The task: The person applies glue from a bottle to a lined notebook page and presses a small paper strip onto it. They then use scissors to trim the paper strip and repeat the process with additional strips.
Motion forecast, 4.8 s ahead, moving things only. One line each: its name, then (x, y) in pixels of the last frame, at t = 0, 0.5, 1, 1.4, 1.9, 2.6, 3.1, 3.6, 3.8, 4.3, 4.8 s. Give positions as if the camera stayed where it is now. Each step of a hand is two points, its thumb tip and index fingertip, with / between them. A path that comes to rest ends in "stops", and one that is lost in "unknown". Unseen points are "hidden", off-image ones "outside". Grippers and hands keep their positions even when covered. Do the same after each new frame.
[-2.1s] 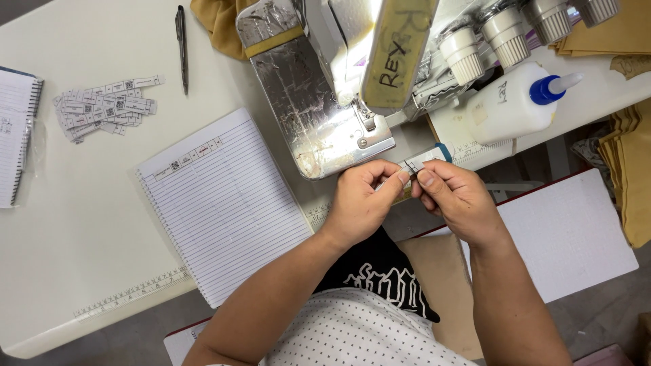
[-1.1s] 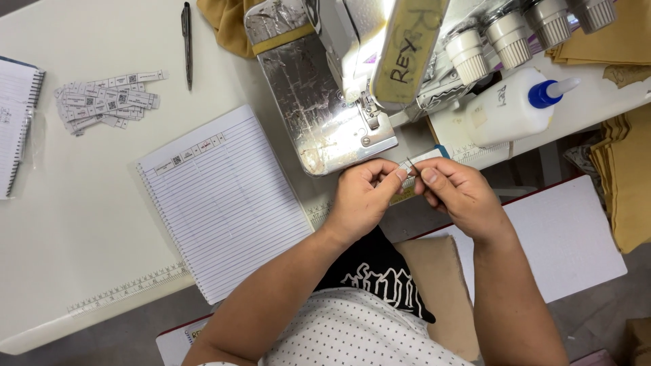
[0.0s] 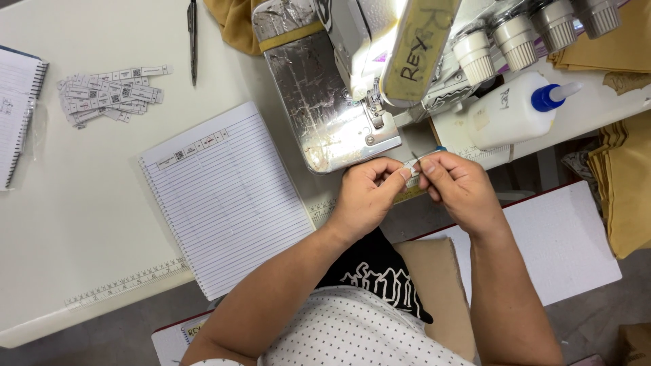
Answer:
black thread snips: (423, 169) (407, 226) (298, 220) (238, 146) (242, 128) (241, 127) (243, 119) (245, 119) (244, 118) (244, 115) (241, 123)
paper strip with QR code: (411, 172) (362, 208) (232, 238) (186, 174) (196, 158) (198, 158) (193, 157) (198, 158) stops
long paper strip with QR code: (138, 72) (138, 72) (138, 72) (138, 72) (138, 72) (138, 72) (138, 72) (138, 72) (138, 72) (129, 56) (119, 41)
left hand: (405, 171)/(409, 175) (349, 187)/(354, 179) (175, 251)/(177, 254) (132, 190)/(135, 197) (148, 172)/(146, 181) (151, 172)/(146, 182) (143, 170)/(128, 173) (154, 174)/(133, 170) (156, 174)/(134, 170) (90, 126)/(79, 118) (104, 49)/(119, 48)
right hand: (427, 155)/(413, 174) (369, 234)/(375, 213) (269, 229)/(278, 233) (212, 159)/(230, 161) (221, 143)/(236, 145) (222, 143)/(235, 145) (222, 138)/(236, 135) (223, 139)/(235, 128) (224, 139)/(235, 127) (219, 128)/(232, 113) (215, 133)/(226, 122)

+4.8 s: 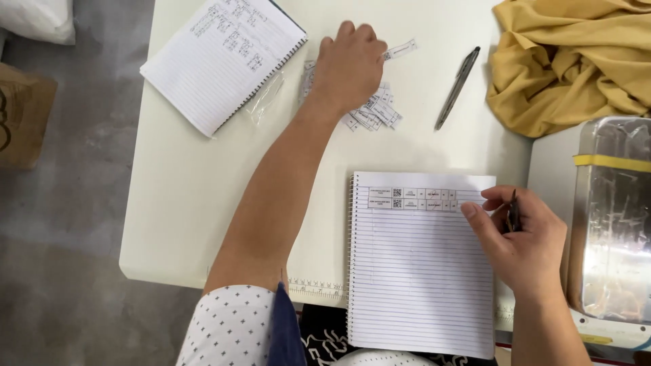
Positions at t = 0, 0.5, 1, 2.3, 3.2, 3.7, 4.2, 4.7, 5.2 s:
black thread snips: (513, 215) (516, 208) (517, 215) outside outside outside outside outside outside
long paper strip with QR code: (389, 54) (389, 85) (383, 81) stops
left hand: (375, 56)/(380, 58) (360, 92)/(375, 82) (371, 110)/(375, 114) outside outside outside outside outside outside
right hand: (468, 205)/(485, 198) (472, 196)/(489, 190) (472, 203)/(488, 198) outside outside outside outside outside outside

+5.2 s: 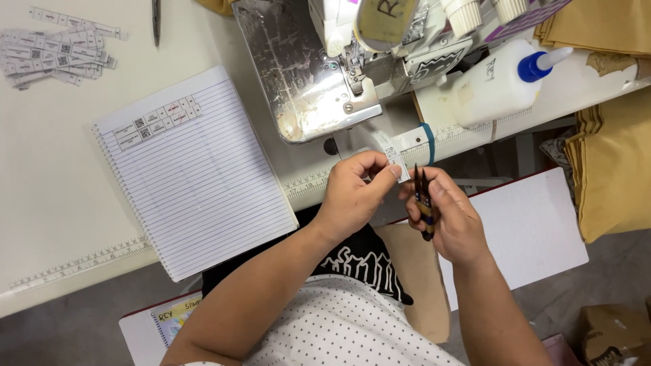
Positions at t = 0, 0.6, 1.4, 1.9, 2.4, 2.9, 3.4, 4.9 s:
right hand: (432, 185)/(409, 175) (420, 184)/(398, 179) (419, 183)/(401, 179) (423, 186)/(403, 177) (421, 186)/(405, 179) (420, 184)/(405, 179) (420, 184)/(404, 179) (420, 177)/(411, 172)

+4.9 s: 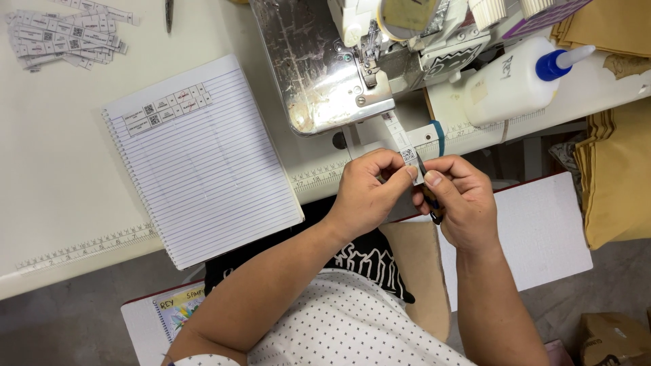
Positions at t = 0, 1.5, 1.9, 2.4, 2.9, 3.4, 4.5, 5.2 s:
black thread snips: (429, 189) (432, 187) (444, 178) (459, 143) (425, 190) (425, 188) stops
left hand: (412, 169)/(408, 182) (415, 172)/(409, 185) (411, 173)/(404, 186) (400, 160)/(395, 173) (414, 168)/(410, 182) (420, 172)/(415, 187) (417, 172)/(409, 181) (419, 162)/(419, 172)
right hand: (430, 173)/(420, 168) (436, 173)/(424, 170) (422, 168)/(416, 170) (433, 145)/(436, 135) (427, 168)/(406, 171) (428, 168)/(408, 169) (431, 168)/(415, 167) (434, 167)/(417, 165)

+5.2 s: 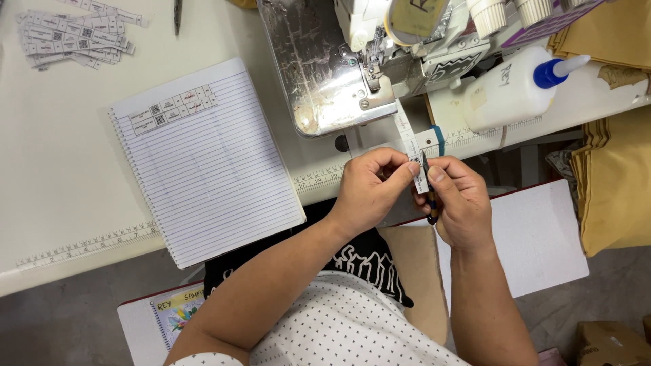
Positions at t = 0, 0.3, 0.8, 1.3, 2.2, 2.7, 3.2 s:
black thread snips: (430, 189) (429, 188) (430, 188) (429, 188) (425, 180) (427, 136) (419, 178)
paper strip with QR code: (412, 149) (412, 152) (415, 158) (413, 156) (409, 149) (404, 157) (356, 187)
left hand: (421, 165)/(421, 175) (423, 165)/(422, 175) (421, 167)/(417, 176) (413, 158)/(411, 168) (409, 155)/(408, 166) (405, 168)/(400, 175) (354, 216)/(344, 221)
right hand: (435, 171)/(418, 169) (432, 171)/(417, 169) (432, 169)/(418, 169) (433, 169)/(417, 169) (427, 160)/(416, 162) (415, 135)/(419, 121) (392, 178)/(386, 158)

